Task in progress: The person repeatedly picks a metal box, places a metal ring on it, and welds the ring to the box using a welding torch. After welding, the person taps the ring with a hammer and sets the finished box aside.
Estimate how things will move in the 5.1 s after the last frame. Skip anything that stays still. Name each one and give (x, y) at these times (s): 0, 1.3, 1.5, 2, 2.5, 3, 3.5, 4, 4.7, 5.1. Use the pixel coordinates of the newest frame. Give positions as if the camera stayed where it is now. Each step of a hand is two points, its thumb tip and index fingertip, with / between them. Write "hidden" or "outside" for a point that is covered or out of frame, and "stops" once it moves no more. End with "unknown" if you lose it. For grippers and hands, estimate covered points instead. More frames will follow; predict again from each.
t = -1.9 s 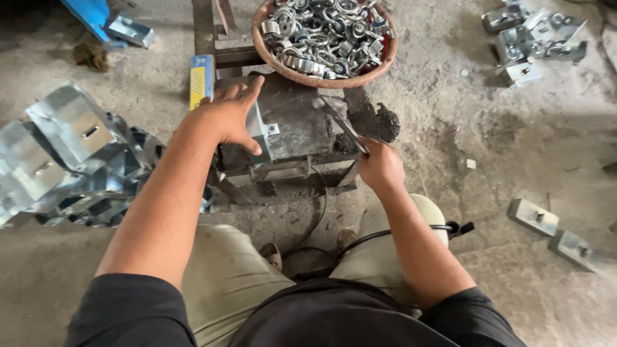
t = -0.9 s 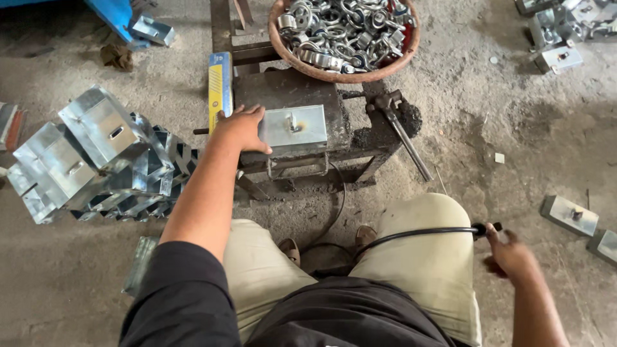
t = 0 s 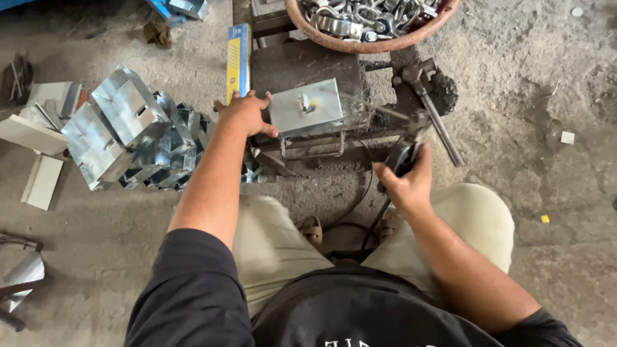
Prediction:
black welding electrode holder: (405, 156) (391, 149) (391, 150) (390, 152) (408, 155) (327, 196) (311, 182) (310, 180) (315, 176) (318, 174)
left hand: (275, 139)/(270, 93) (274, 138)/(267, 93) (274, 138)/(267, 98) (274, 137)/(266, 98) (279, 141)/(269, 93) (337, 189)/(334, 168) (346, 209)/(353, 207) (350, 211)/(357, 205) (352, 215)/(358, 207) (351, 217)/(355, 204)
right hand: (378, 164)/(404, 148) (369, 162)/(386, 149) (369, 161)/(386, 147) (372, 160)/(387, 145) (402, 147)/(411, 137) (328, 209)/(342, 165) (287, 200)/(288, 160) stops

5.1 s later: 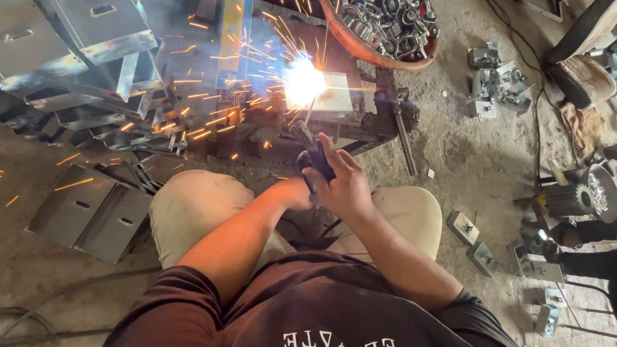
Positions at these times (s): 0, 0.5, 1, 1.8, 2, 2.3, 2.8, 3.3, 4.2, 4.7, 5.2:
metal box with welded ring tab: (318, 94) (318, 94) (318, 94) (311, 102) (355, 131) (437, 185) (554, 333) outside hidden hidden hidden
black welding electrode holder: (316, 159) (319, 159) (410, 151) (462, 253) (466, 261) (449, 224) stops
slotted galvanized metal box: (116, 225) (116, 225) (116, 225) (116, 225) (116, 225) (116, 225) (116, 225) (116, 225) (116, 225) (116, 225) (131, 196)
left hand: (315, 208)/(317, 197) (316, 207)/(317, 198) (317, 192)/(315, 178) (286, 133)/(297, 80) unknown
right hand: (306, 172)/(323, 133) (308, 172)/(325, 131) (428, 144)/(415, 135) (449, 247)/(431, 255) (448, 261)/(432, 266) (446, 283)/(437, 288) (437, 304)/(428, 306) (432, 303)/(425, 306) (397, 173)/(393, 173) (330, 176)/(328, 174) (341, 144)/(338, 143)

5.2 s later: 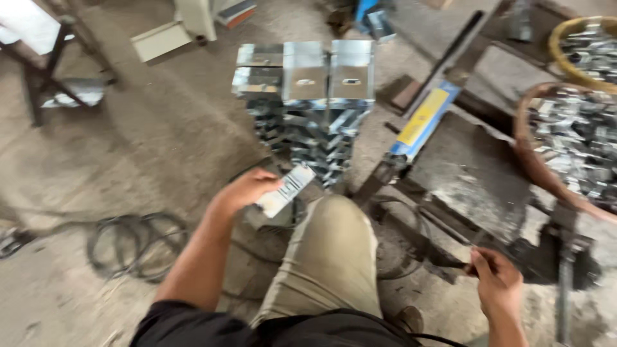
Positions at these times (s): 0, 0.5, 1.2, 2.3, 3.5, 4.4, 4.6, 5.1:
steel-handled hammer: (566, 270) (566, 270) (566, 270) (566, 270) (562, 266) (506, 262) (502, 258) outside
slotted galvanized metal box: (285, 191) (442, 216) (456, 224) (458, 234) (467, 232) (460, 236) stops
metal ring with clasp: hidden hidden hidden (498, 195) (472, 215) stops
left hand: (281, 185)/(281, 186) (434, 210)/(427, 216) (480, 200)/(480, 190) (509, 170)/(504, 175) (483, 201)/(479, 196) stops
right hand: (475, 254)/(472, 252) (510, 252)/(504, 250) (454, 244)/(461, 243) (533, 257)/(538, 255) (534, 301)/(530, 308) (499, 303)/(503, 306) (504, 309)/(508, 308) outside

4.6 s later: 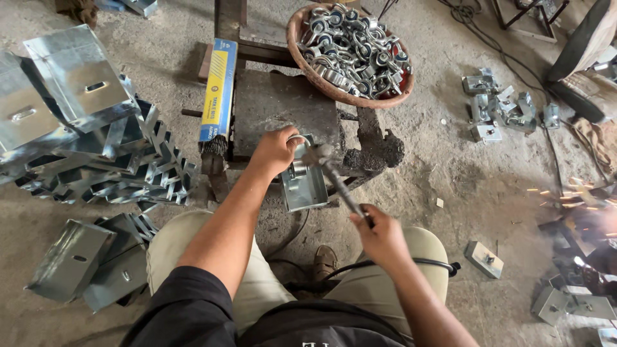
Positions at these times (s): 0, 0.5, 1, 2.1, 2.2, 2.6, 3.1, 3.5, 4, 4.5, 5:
steel-handled hammer: (335, 180) (515, 267) (533, 209) (320, 191) (328, 183) (370, 172) (375, 151) stops
black welding electrode holder: (454, 268) (454, 268) (454, 268) (454, 268) (454, 268) (454, 268) (454, 268) (454, 268) (447, 270) (490, 200) (370, 181)
slotted galvanized metal box: (303, 178) (303, 178) (297, 174) (295, 174) (296, 174) (290, 176) (294, 132) (297, 127) stops
metal ring with clasp: (299, 157) (301, 158) (295, 158) (287, 162) (287, 161) (285, 167) hidden hidden hidden hidden hidden
left hand: (301, 139)/(298, 138) (303, 139)/(297, 139) (295, 144)/(296, 135) (282, 143)/(279, 133) (280, 140)/(277, 133) (285, 140)/(277, 140) (290, 180)/(287, 161) (290, 124)/(289, 120) (294, 119)/(290, 115) (284, 117)/(286, 110) (281, 118)/(284, 114)
right hand: (357, 216)/(360, 213) (445, 252)/(441, 241) (500, 219)/(498, 214) (342, 225)/(348, 231) (342, 223)/(347, 232) (380, 198)/(384, 204) (373, 182)/(379, 170) (393, 186)/(404, 176) (445, 268)/(435, 274) (499, 208)/(484, 189) (343, 184)/(363, 176)

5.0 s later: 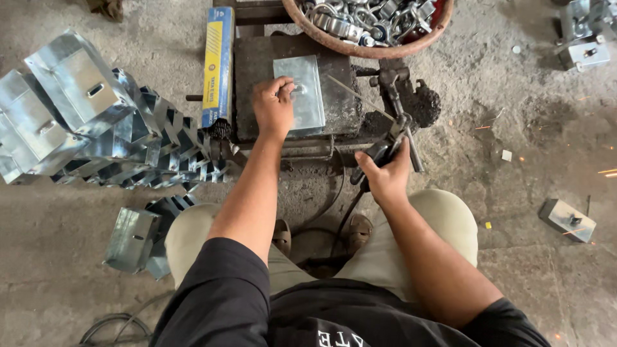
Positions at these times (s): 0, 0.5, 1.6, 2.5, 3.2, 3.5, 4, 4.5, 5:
black welding electrode holder: (383, 151) (374, 152) (370, 147) (370, 146) (393, 146) (389, 146) (404, 151) (419, 150) (413, 145)
slotted galvanized metal box: (300, 93) (300, 93) (300, 93) (300, 93) (300, 93) (300, 93) (299, 93) (290, 101) (288, 78)
left hand: (288, 84)/(291, 79) (289, 87)/(290, 83) (283, 89)/(285, 84) (281, 90)/(284, 83) (283, 79)/(286, 83) (265, 83)/(264, 79) (332, 126)/(276, 107) (255, 137)/(299, 129) (261, 114)/(275, 105)
right hand: (361, 154)/(384, 141) (353, 160)/(374, 138) (347, 160)/(368, 147) (346, 159)/(368, 145) (395, 135)/(395, 130) (388, 131)/(389, 124) (398, 129)/(401, 125) (417, 129)/(419, 125) (406, 129)/(417, 127)

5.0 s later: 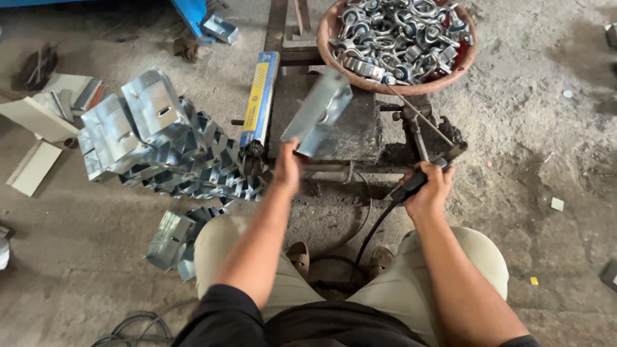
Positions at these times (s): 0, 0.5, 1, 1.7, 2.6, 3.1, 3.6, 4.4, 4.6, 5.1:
black welding electrode holder: (422, 177) (401, 169) (390, 173) (392, 171) (395, 172) (403, 185) (329, 205) (326, 194) stops
slotted galvanized metal box: (317, 112) (319, 138) stops
left hand: (290, 141)/(305, 134) (285, 167)/(282, 117) (283, 169)/(283, 120) (284, 169)/(282, 121) (285, 169)/(282, 121) (340, 202)/(318, 159) (357, 245)/(362, 235) (366, 244)/(371, 237) (362, 245)/(366, 238) (360, 252)/(364, 226)
right hand: (425, 164)/(437, 163) (386, 178)/(403, 155) (377, 180)/(392, 157) (378, 180)/(388, 163) (380, 179)/(391, 171) (392, 187)/(404, 168) (300, 218)/(316, 180) (293, 202)/(301, 166) stops

